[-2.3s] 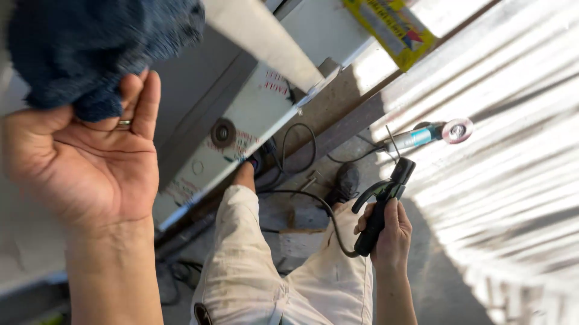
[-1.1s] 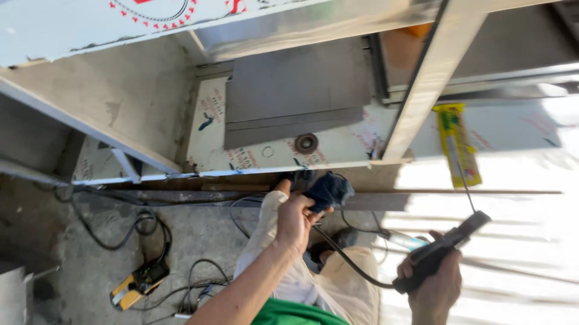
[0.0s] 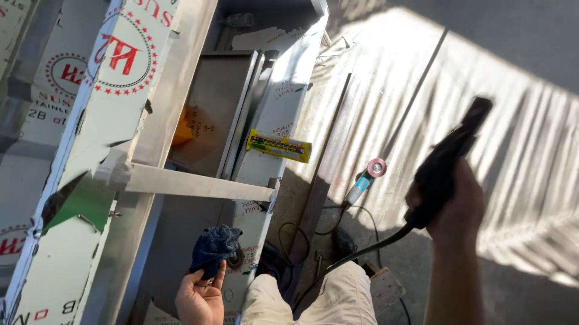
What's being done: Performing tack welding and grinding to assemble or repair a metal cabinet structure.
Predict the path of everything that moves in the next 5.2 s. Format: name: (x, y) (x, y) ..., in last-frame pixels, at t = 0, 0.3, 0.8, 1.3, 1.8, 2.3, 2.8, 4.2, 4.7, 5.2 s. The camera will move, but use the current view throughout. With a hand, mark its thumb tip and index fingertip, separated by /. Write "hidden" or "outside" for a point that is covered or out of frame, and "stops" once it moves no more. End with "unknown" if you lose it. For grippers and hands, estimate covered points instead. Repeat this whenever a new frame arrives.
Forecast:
dark blue rag: (215, 248) (231, 246) (287, 240) (211, 169) (188, 164) (189, 161) (191, 162) (188, 160) (185, 160) (190, 161)
black welding electrode holder with rod: (448, 164) (389, 211) (367, 235) (279, 191) (232, 226) (236, 227) (239, 229) (235, 223) stops
left hand: (197, 270)/(204, 263) (215, 261)/(219, 256) (271, 250)/(277, 247) (199, 195)/(202, 191) (171, 190)/(178, 181) (175, 188)/(181, 181) (177, 190)/(182, 186) (172, 188)/(178, 185) (171, 187)/(173, 186) (173, 190)/(179, 184)
right hand: (466, 160)/(437, 157) (386, 209)/(383, 208) (367, 236)/(363, 241) (282, 212)/(277, 200) (222, 245)/(231, 228) (231, 246)/(240, 230) (235, 248)/(245, 233) (234, 241)/(241, 223) (234, 242)/(240, 228) (231, 242)/(237, 229)

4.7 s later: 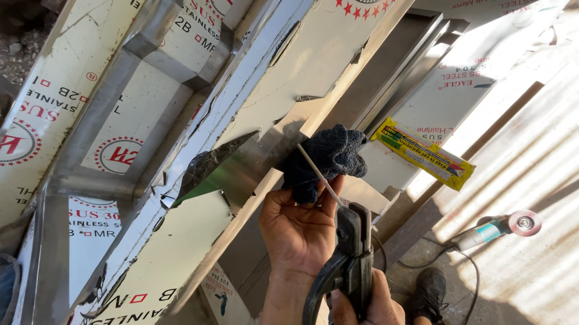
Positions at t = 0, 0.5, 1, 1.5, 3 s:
left hand: (291, 189)/(299, 192) (289, 190)/(304, 189) (287, 190)/(302, 172) (288, 191)/(309, 181) (292, 194)/(305, 184)

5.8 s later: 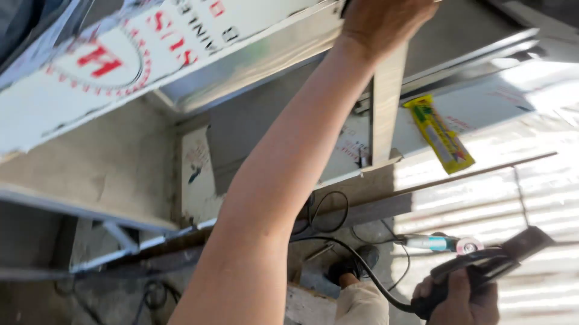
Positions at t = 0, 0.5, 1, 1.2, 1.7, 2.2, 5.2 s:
dark blue rag: hidden outside outside outside (299, 185) (141, 185) hidden
black welding electrode holder with rod: (479, 269) (471, 295) (477, 303) (474, 305) (416, 276) (332, 252) hidden
metal chipping hammer with flat blade: (319, 252) (319, 252) (319, 252) (319, 252) (319, 252) (319, 252) outside
right hand: (459, 264)/(466, 251) (458, 290)/(451, 287) (459, 303)/(446, 306) (454, 304)/(446, 303) (410, 282)/(409, 276) (329, 250)/(324, 251) (484, 31)/outside

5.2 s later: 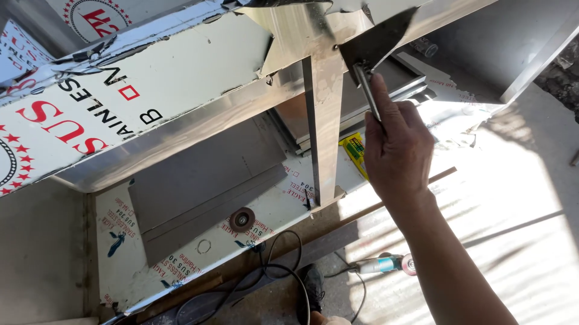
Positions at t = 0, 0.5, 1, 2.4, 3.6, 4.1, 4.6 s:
metal chipping hammer with flat blade: (367, 72) (330, 60) (189, 273) outside stops
right hand: (368, 113)/(377, 76) (356, 113)/(364, 76) (280, 259)/(285, 244) outside outside outside outside

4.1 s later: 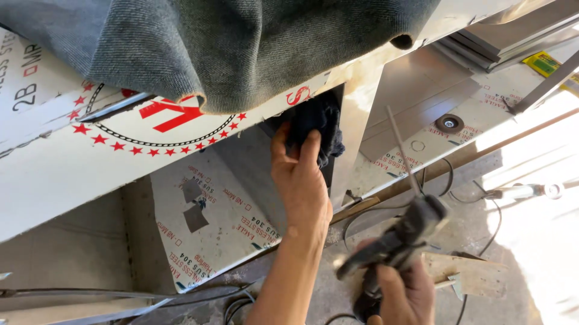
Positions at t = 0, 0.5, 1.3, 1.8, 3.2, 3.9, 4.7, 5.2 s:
dark blue rag: (315, 128) (333, 131) (336, 138) (338, 143) (332, 145) (327, 144) (326, 142) (319, 123)
black welding electrode holder with rod: (398, 246) (387, 229) (373, 223) (371, 225) (371, 227) (365, 220) (373, 217) (437, 230)
left hand: (317, 135)/(297, 120) (313, 122)/(301, 127) (316, 141)/(306, 132) (317, 143)/(310, 134) (313, 146)/(310, 141) (306, 145)/(300, 137) (306, 139)/(303, 129) (315, 139)/(300, 125)
right hand: (387, 264)/(378, 247) (357, 245)/(358, 242) (357, 239)/(375, 233) (353, 241)/(370, 234) (351, 239)/(368, 228) (348, 236)/(362, 225) (347, 225)/(376, 191) (402, 242)/(404, 236)

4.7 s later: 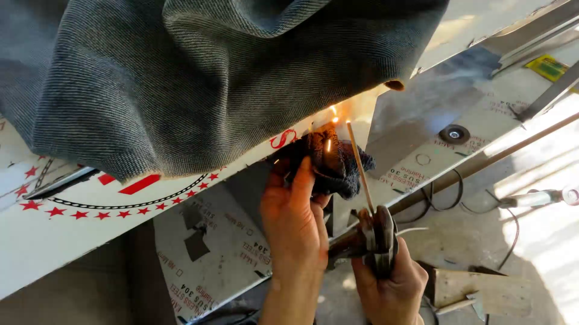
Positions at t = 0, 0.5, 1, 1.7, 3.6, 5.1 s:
dark blue rag: (326, 165) (316, 148) (292, 117) (292, 103) hidden (236, 166)
black welding electrode holder with rod: (377, 244) (447, 245) (447, 250) (445, 246) (426, 265) (426, 265)
metal chipping hammer with flat blade: (462, 304) hidden hidden hidden (385, 254) (250, 172)
left hand: (305, 165)/(302, 153) (314, 166)/(298, 150) (285, 120)/(271, 117) (281, 92)/(265, 111) unknown
right hand: (355, 247)/(383, 211) (417, 260)/(419, 253) (422, 262)/(424, 259) (425, 260)/(429, 253) (377, 264)/(375, 267) (267, 191)/(281, 166)

